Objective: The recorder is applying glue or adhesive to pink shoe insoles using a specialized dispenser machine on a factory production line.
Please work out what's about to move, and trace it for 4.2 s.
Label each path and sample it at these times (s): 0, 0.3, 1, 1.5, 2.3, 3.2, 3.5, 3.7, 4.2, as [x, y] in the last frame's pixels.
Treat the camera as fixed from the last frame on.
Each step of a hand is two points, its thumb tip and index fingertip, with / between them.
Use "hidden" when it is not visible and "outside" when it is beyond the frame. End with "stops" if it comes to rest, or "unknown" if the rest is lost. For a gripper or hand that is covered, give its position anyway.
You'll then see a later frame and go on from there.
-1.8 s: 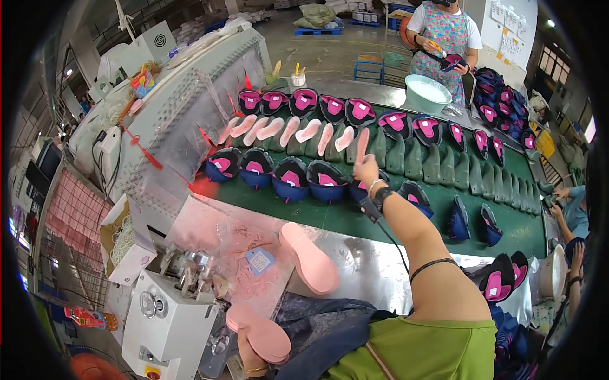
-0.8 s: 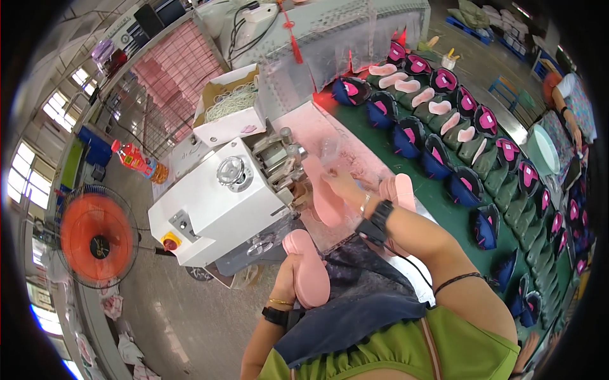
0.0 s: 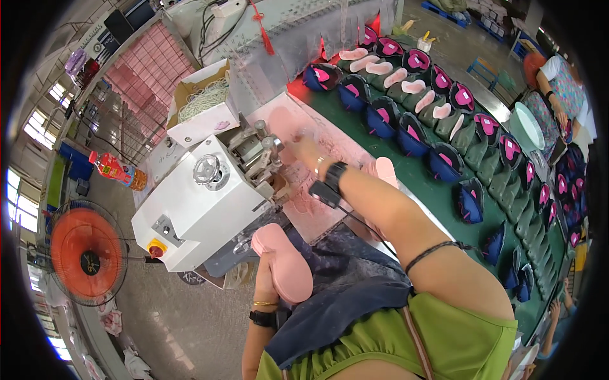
stack of pink insoles: [285, 263] [289, 257] [303, 248] [292, 246] [285, 259] [297, 254] [300, 255] [307, 243] [333, 233]
pink insole: [284, 133] [332, 101] [467, 128] stops
pink insole: hidden hidden hidden [321, 201] [290, 161] [482, 152] [475, 144] stops
pink insole: hidden hidden hidden hidden hidden hidden hidden [308, 209] [308, 118]
left hand: [274, 253]/[288, 250] [274, 249]/[286, 245] [295, 236]/[304, 236] [287, 233]/[299, 231] [271, 246]/[287, 241] [286, 242]/[299, 240] [291, 246]/[298, 241] [304, 240]/[303, 231] [348, 249]/[352, 221]
right hand: [285, 140]/[294, 142] [322, 113]/[322, 118] [425, 128]/[426, 120] [315, 196]/[316, 186] [302, 153]/[310, 152] [474, 164]/[478, 160] [413, 135]/[412, 129] [320, 210]/[320, 210] [308, 99]/[308, 101]

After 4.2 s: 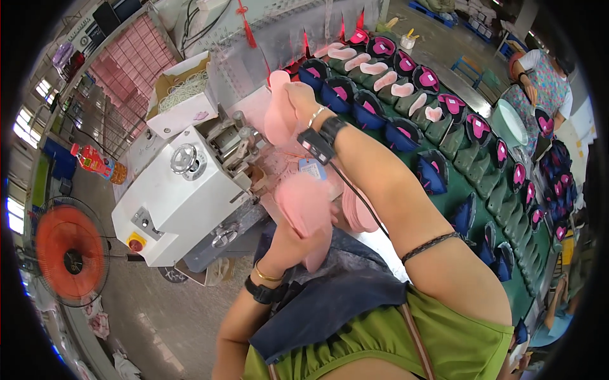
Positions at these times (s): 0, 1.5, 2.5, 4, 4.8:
stack of pink insoles: [304, 211] [403, 215] [438, 168] [259, 264] [258, 270]
pink insole: [279, 108] [314, 30] outside [281, 148] [296, 91]
left hand: [320, 225]/[321, 198] [407, 266]/[419, 233] [460, 157]/[465, 160] [250, 248]/[268, 248] [248, 261]/[265, 261]
right hand: [278, 90]/[279, 92] [330, 19]/[331, 11] outside [284, 146]/[289, 133] [301, 103]/[305, 104]

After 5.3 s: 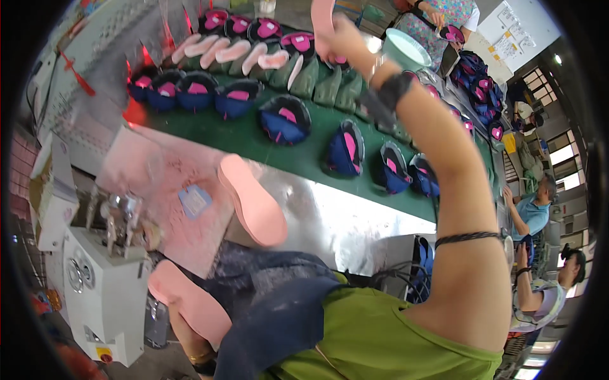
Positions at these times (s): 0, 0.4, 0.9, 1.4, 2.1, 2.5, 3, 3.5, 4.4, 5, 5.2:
stack of pink insoles: [192, 304] [188, 299] [187, 293] [180, 285] [176, 297] [166, 269] [179, 281] [181, 277] [178, 264] [175, 262] [183, 281]
pink insole: [323, 24] [335, 78] [310, 76] hidden hidden [226, 58] stops
pink insole: hidden hidden hidden hidden hidden [163, 260] [129, 213] [118, 212] [268, 63] [246, 60] [246, 60]
pink insole: hidden hidden hidden hidden hidden hidden hidden hidden hidden [167, 236] [150, 213]
left hand: [174, 297]/[190, 288] [172, 297]/[183, 286] [171, 291]/[181, 284] [165, 283]/[172, 278] [164, 296]/[176, 288] [164, 261]/[162, 254] [162, 274]/[170, 261] [165, 272]/[174, 260] [167, 260]/[173, 250] [169, 259]/[170, 252] [170, 273]/[177, 263]
right hand: [312, 33]/[316, 42] [334, 89]/[335, 88] [308, 82]/[310, 78] [399, 70]/[397, 67] [301, 230]/[303, 221] [169, 256]/[162, 248] [130, 199]/[126, 182] [133, 178]/[134, 166] [263, 80]/[266, 77] [168, 226]/[173, 224] [150, 202]/[152, 198]

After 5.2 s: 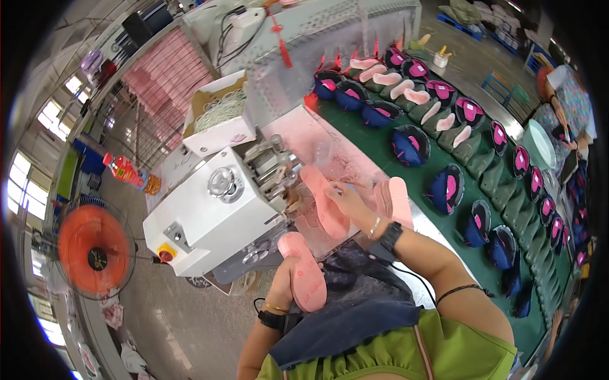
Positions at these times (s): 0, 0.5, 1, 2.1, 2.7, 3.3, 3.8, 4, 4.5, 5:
stack of pink insoles: [304, 271] [304, 270] [296, 273] [309, 255] [304, 276] [297, 281] [312, 273] [316, 273] [311, 268] [305, 285]
pink insole: [324, 201] [314, 144] [327, 135] [473, 135] stops
pink insole: hidden hidden hidden [347, 254] [309, 161] [315, 134] [480, 163] [485, 156] [478, 154] [478, 154]
pink insole: hidden hidden hidden hidden hidden hidden hidden hidden [336, 243] [313, 170]
left hand: [299, 257]/[310, 254] [295, 255]/[312, 254] [283, 259]/[297, 258] [307, 242]/[317, 241] [295, 259]/[313, 259] [284, 267]/[296, 265] [306, 258]/[318, 254] [312, 262]/[319, 256] [310, 259]/[319, 258] [294, 269]/[314, 269]
right hand: [325, 192]/[326, 191] [336, 167]/[343, 156] [305, 149]/[310, 151] [328, 241]/[333, 239] [328, 180]/[333, 171] [306, 149]/[314, 148] [466, 173]/[473, 171] [467, 163]/[473, 157] [335, 241]/[338, 244] [323, 188]/[330, 180]

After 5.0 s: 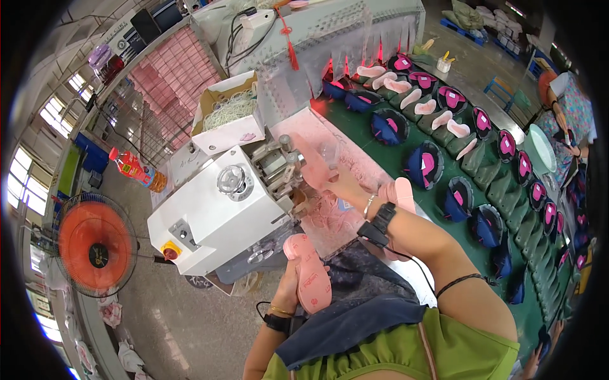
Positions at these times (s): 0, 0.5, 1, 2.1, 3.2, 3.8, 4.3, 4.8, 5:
stack of pink insoles: [308, 273] [304, 273] [311, 269] [309, 274] [306, 275] [319, 276] [317, 270] [308, 288] [309, 283]
pink insole: [312, 163] [309, 154] [437, 141] [479, 148] stops
pink insole: hidden hidden hidden [331, 204] [365, 125] [493, 167] [487, 165] stops
pink insole: hidden hidden hidden hidden hidden hidden [343, 245] [318, 174] [340, 156]
left hand: [298, 257]/[316, 257] [295, 258]/[313, 258] [303, 253]/[317, 255] [302, 257]/[318, 259] [300, 269]/[305, 265] [317, 267]/[324, 262] [318, 261]/[327, 260] [299, 270]/[321, 275] [299, 265]/[319, 269]
right hand: [322, 181]/[328, 174] [313, 170]/[322, 169] [429, 151]/[430, 153] [325, 196]/[331, 182] [348, 142]/[348, 145] [473, 174]/[479, 168] [342, 236]/[346, 233] [330, 189]/[337, 182] [351, 175]/[359, 172]

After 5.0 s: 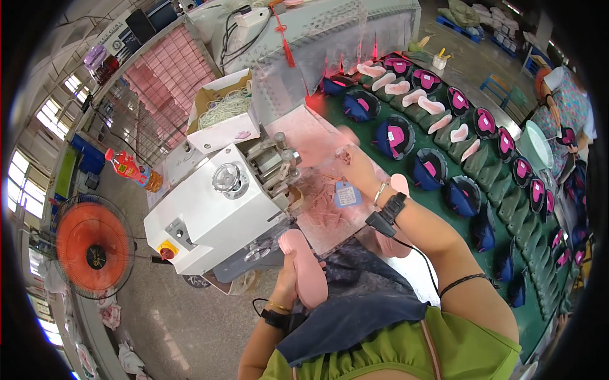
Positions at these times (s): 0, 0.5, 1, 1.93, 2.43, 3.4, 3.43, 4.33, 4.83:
stack of pink insoles: [304, 267] [297, 271] [310, 262] [307, 270] [308, 272] [312, 267] [313, 267] [304, 281] [307, 281]
pink insole: [326, 144] [330, 135] [485, 167] [480, 151] stops
pink insole: hidden hidden hidden [327, 201] [323, 160] [494, 175] [498, 176] [489, 170] [489, 170]
pink insole: hidden hidden hidden hidden hidden hidden hidden [324, 206] [327, 163]
left hand: [294, 250]/[313, 253] [283, 254]/[303, 256] [301, 244]/[314, 246] [295, 247]/[316, 252] [297, 255]/[316, 258] [309, 255]/[319, 254] [309, 255]/[319, 254] [294, 261]/[315, 265] [297, 264]/[317, 267]
right hand: [338, 162]/[345, 159] [306, 148]/[309, 151] [476, 177]/[478, 176] [323, 193]/[327, 181] [338, 163]/[344, 155] [480, 181]/[485, 183] [482, 183]/[487, 184] [327, 194]/[328, 190] [343, 171]/[350, 163]

